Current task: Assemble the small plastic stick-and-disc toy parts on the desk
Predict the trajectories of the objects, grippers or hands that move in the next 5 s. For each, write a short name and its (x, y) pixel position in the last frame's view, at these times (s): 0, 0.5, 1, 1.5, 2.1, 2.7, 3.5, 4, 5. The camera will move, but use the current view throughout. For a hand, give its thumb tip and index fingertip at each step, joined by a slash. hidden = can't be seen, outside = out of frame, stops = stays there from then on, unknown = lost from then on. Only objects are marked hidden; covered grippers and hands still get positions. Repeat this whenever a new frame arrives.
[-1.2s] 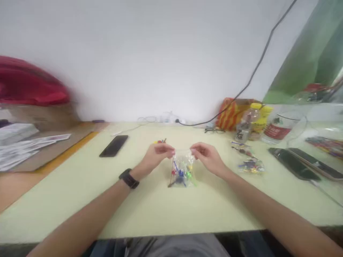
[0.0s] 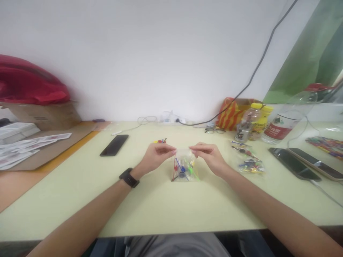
clear plastic bag of toy parts: (184, 166) (182, 171) (184, 172) (184, 174) (193, 160) (223, 145) (223, 141) stops
red plastic arrow stick: hidden hidden hidden hidden hidden hidden (175, 154) (219, 195) (214, 189)
white plastic disc: hidden (152, 148) (152, 148) (152, 148) (153, 148) (154, 148) (165, 159) (175, 170) hidden
left hand: (176, 153)/(177, 151) (181, 156)/(183, 156) (182, 157)/(181, 160) (181, 157)/(179, 163) (169, 142)/(169, 145) (163, 144)/(160, 137) (176, 163)/(178, 152) (187, 176)/(192, 171) (186, 178)/(187, 178)
right hand: (192, 152)/(189, 149) (190, 155)/(185, 155) (187, 156)/(186, 159) (187, 157)/(189, 162) (198, 147)/(199, 152) (209, 149)/(205, 152) (192, 157)/(189, 149) (187, 161)/(181, 154) (215, 197)/(215, 192)

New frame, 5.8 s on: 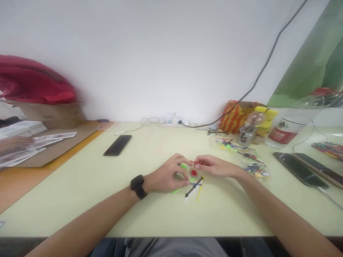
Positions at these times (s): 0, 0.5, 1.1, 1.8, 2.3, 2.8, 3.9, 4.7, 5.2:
red plastic arrow stick: (202, 163) (200, 158) (190, 156) (187, 160) stops
red plastic disc: (194, 173) (191, 161) (185, 157) (184, 159) (183, 159) (186, 158) stops
left hand: (190, 186)/(190, 185) (187, 161)/(190, 159) (189, 165)/(189, 157) (187, 164)/(188, 160) (185, 162)/(188, 159) stops
right hand: (196, 168)/(197, 170) (191, 163)/(191, 162) (194, 158)/(190, 160) (192, 164)/(190, 155) (193, 162)/(190, 164) (193, 157)/(192, 157) (190, 162)/(193, 159) (195, 161)/(195, 150) (191, 162)/(192, 160)

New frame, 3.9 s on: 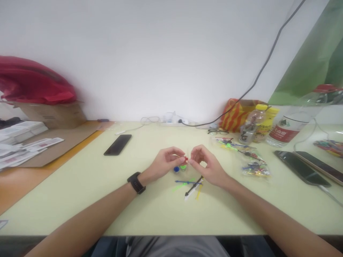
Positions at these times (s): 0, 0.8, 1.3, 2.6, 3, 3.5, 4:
right hand: (190, 161)/(193, 158) (195, 160)/(194, 149) (190, 161)/(192, 159) (191, 161)/(191, 157) (195, 161)/(191, 158) (198, 153)/(199, 150) (190, 162)/(189, 158)

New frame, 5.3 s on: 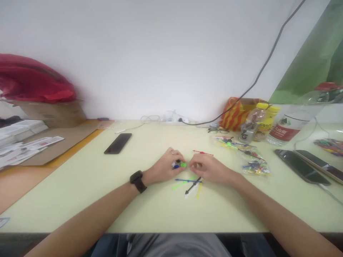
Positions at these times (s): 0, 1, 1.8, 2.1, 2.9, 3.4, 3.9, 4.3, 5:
green plastic arrow stick: (181, 185) (179, 188) (180, 176) (187, 162) (188, 152) (185, 155) (184, 160) (184, 159) (187, 159)
green plastic disc: (183, 165) (184, 163) (182, 162) (183, 160) (186, 155) (186, 156) (185, 159) (184, 159) (186, 156)
left hand: (185, 168)/(187, 165) (182, 167)/(185, 162) (184, 167)/(185, 163) (186, 164)/(185, 160) (189, 162)/(188, 154) (189, 161)/(187, 156) (189, 163)/(189, 160) (188, 163)/(184, 162) (186, 157)/(183, 155)
right hand: (194, 170)/(192, 171) (187, 188)/(184, 190) (185, 178)/(186, 179) (190, 163)/(191, 166) (192, 154)/(187, 151) (192, 158)/(190, 158) (191, 162)/(188, 162) (191, 162)/(188, 162) (195, 157)/(195, 140)

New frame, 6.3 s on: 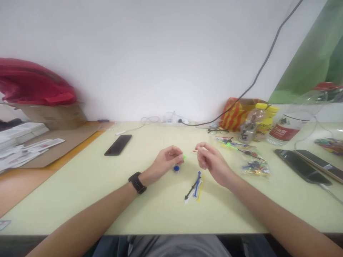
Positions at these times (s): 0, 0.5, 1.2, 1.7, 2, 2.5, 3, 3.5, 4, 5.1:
right hand: (198, 149)/(197, 152) (189, 160)/(191, 152) (192, 154)/(193, 149) (192, 154)/(194, 148) (199, 149)/(198, 153) (192, 156)/(191, 149) (201, 144)/(196, 147) (187, 161)/(190, 151) (192, 163)/(193, 145) (189, 160)/(192, 153)

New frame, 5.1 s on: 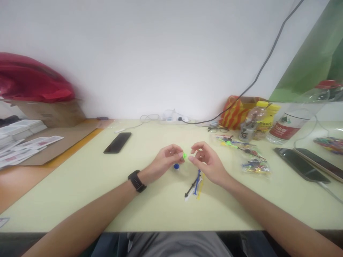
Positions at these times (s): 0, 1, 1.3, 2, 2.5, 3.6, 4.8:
green plastic arrow stick: (184, 156) (185, 156) (186, 157) (185, 156) (187, 160) (197, 156) (197, 156)
green plastic disc: (184, 156) (185, 156) (186, 157) (185, 156) (186, 158) (198, 157) (198, 157)
left hand: (185, 155)/(182, 155) (186, 156)/(183, 155) (186, 157)/(184, 156) (185, 156)/(182, 155) (186, 157)/(184, 156) (181, 161)/(187, 158) (181, 160)/(186, 158)
right hand: (190, 158)/(193, 151) (190, 158)/(192, 153) (189, 160)/(189, 155) (194, 151)/(197, 152) (189, 159)/(189, 154) (200, 159)/(200, 160) (200, 162)/(200, 163)

